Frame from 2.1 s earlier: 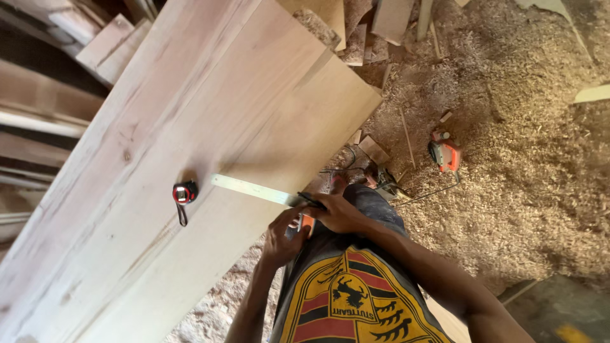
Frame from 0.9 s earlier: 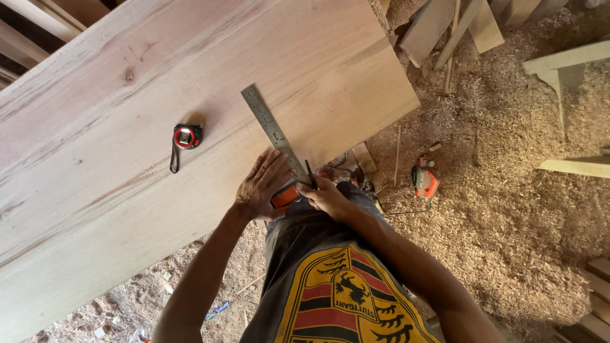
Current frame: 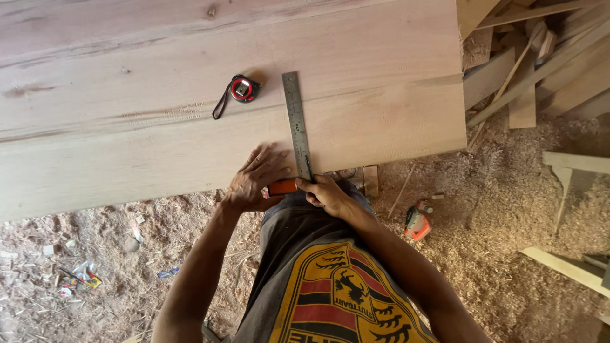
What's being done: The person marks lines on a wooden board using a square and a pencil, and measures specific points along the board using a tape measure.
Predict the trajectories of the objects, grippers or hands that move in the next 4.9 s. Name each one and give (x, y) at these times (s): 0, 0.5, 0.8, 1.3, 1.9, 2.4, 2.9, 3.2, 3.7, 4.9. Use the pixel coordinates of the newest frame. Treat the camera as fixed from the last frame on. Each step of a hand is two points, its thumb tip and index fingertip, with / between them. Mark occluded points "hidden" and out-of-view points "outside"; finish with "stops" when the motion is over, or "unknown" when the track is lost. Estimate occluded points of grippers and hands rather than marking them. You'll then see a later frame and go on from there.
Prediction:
steel try square with orange handle: (299, 135) (300, 135) (291, 138) (289, 141) (293, 149) (246, 172) (181, 155) (176, 155) (162, 91) (166, 91)
black pencil: (310, 171) (314, 169) (332, 176) (399, 123) (386, 133) (327, 158) (331, 152) (269, 180) (277, 182) (182, 189)
left hand: (285, 195)/(291, 170) (286, 197)/(290, 171) (287, 202)/(283, 172) (289, 202)/(283, 175) (280, 191)/(281, 178) (244, 217)/(239, 207) (198, 203)/(197, 185) (198, 202)/(195, 185) (198, 133)/(183, 119) outside
right hand: (298, 181)/(302, 186) (303, 181)/(304, 187) (327, 182)/(325, 184) (397, 127)/(404, 126) (385, 141)/(391, 135) (328, 156)/(340, 130) (335, 151)/(350, 124) (276, 181)/(276, 147) (283, 184)/(286, 151) (188, 185)/(181, 166)

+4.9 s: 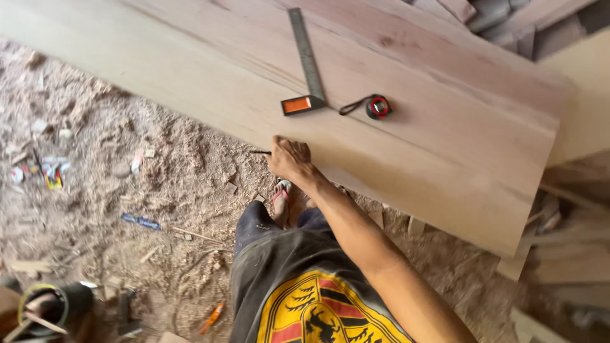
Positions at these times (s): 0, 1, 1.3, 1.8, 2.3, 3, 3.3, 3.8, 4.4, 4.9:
steel try square with orange handle: (309, 67) (309, 67) (309, 67) (309, 67) (309, 67) (319, 42) (321, 43) (316, 48) stops
black pencil: (261, 152) (254, 187) (332, 202) (371, 217) (386, 224) (394, 224) (392, 221) (351, 194) (320, 224) (313, 220)
left hand: (171, 290)/(171, 266) outside/(62, 289) (150, 278)/(157, 210) (307, 152)/(291, 126) (320, 128)/(313, 88) (316, 131)/(319, 91) (327, 130)/(320, 90) (350, 130)/(328, 98) stops
right hand: (270, 153)/(273, 133) (259, 184)/(255, 172) (335, 201)/(334, 190) (376, 219)/(376, 206) (390, 226)/(416, 205) (399, 223)/(425, 205) (397, 220)/(420, 207) (355, 185)/(364, 180) (325, 221)/(322, 210) (320, 210)/(316, 208)

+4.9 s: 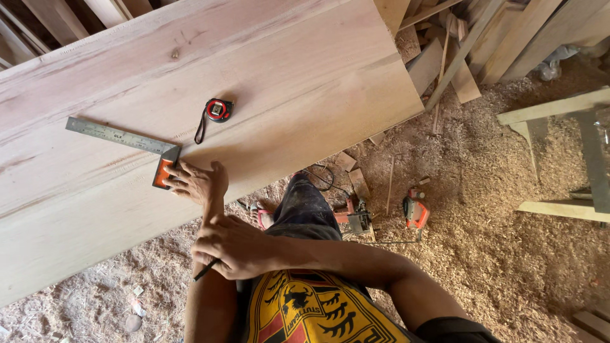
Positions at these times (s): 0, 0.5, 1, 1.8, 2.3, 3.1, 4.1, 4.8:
steel try square with orange handle: (132, 140) (133, 137) (134, 133) (140, 136) (328, 171) (284, 186) (272, 181) (274, 179)
black pencil: (207, 270) (207, 288) (233, 245) (305, 206) (363, 152) (354, 155) (334, 159) (340, 158)
left hand: (214, 164)/(176, 161) (216, 162)/(178, 158) (218, 158)/(180, 156) (180, 157)/(166, 157) (284, 214)/(301, 201) (251, 194)/(238, 192) (240, 186)/(224, 190) (244, 187)/(226, 192)
right hand: (204, 259)/(203, 259) (200, 283)/(190, 275) (232, 240)/(223, 234) (302, 206)/(296, 196) (348, 149)/(337, 153) (343, 160)/(342, 165) (334, 162)/(333, 152) (335, 159)/(336, 150)

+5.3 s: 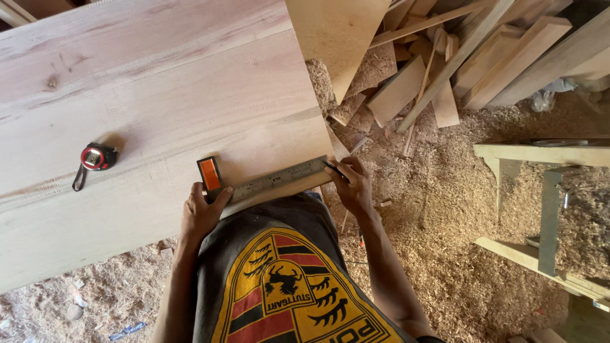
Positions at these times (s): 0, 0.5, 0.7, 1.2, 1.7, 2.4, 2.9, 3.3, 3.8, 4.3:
steel try square with orange handle: (262, 184) (263, 184) (263, 183) (263, 180) (261, 182) (217, 205) (183, 205) (177, 201) (231, 138) (266, 166)
black pencil: (335, 171) (336, 170) (336, 171) (336, 166) (335, 166) (337, 172) (334, 163) (324, 160) (245, 196) (302, 199)
left hand: (229, 189)/(210, 192) (231, 190)/(208, 189) (231, 188)/(208, 188) (232, 186)/(211, 187) (231, 186)/(213, 191) (177, 248)/(182, 240) (163, 260)/(169, 255) (165, 257)/(167, 249) (230, 203)/(234, 200) (275, 232)/(267, 213)
right hand: (328, 170)/(330, 161) (330, 170)/(330, 161) (330, 169)/(331, 160) (330, 165)/(329, 157) (329, 165)/(328, 156) (331, 170)/(332, 163) (331, 164)/(334, 159) (321, 162)/(324, 158) (239, 205)/(239, 199) (292, 203)/(290, 208)

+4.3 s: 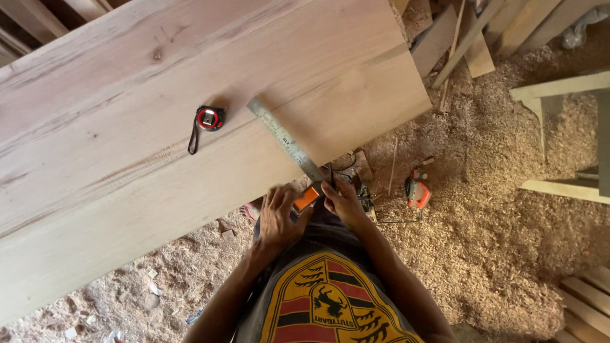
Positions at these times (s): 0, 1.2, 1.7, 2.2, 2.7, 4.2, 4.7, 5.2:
steel try square with orange handle: (294, 151) (296, 135) (296, 137) (296, 137) (296, 139) (295, 137) (293, 136) (204, 204)
black pencil: (333, 178) (325, 165) (344, 161) (326, 154) (327, 165) (320, 156) (318, 148) (297, 201)
left hand: (310, 213)/(301, 196) (310, 196)/(309, 162) (300, 198)/(307, 165) (298, 200)/(306, 166) (298, 198)/(307, 169) (298, 197)/(307, 168) (312, 196)/(310, 167) (231, 244)/(238, 239)
right hand: (324, 183)/(322, 189) (318, 172)/(315, 176) (343, 157)/(337, 157) (318, 151)/(317, 144) (316, 162)/(315, 155) (312, 155)/(311, 147) (310, 147)/(307, 137) (284, 201)/(287, 200)

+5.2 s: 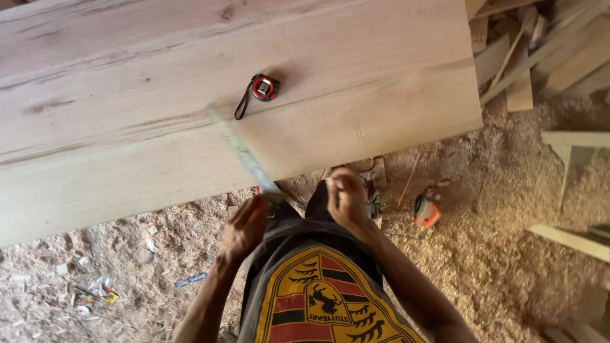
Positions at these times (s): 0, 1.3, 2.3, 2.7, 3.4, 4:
steel try square with orange handle: (248, 162) (226, 143) (222, 133) (221, 131) (225, 130) (231, 127)
black pencil: (339, 183) (256, 182) (271, 164) (239, 158) (260, 174) (263, 169)
left hand: (264, 208)/(273, 205) (224, 205)/(228, 168) (218, 194)/(226, 158) (215, 195)/(223, 160) (221, 191)/(226, 157) (226, 188)/(232, 153)
right hand: (327, 180)/(328, 180) (241, 181)/(241, 186) (262, 161)/(261, 169) (229, 152)/(233, 146) (254, 168)/(257, 166) (250, 167)/(253, 166)

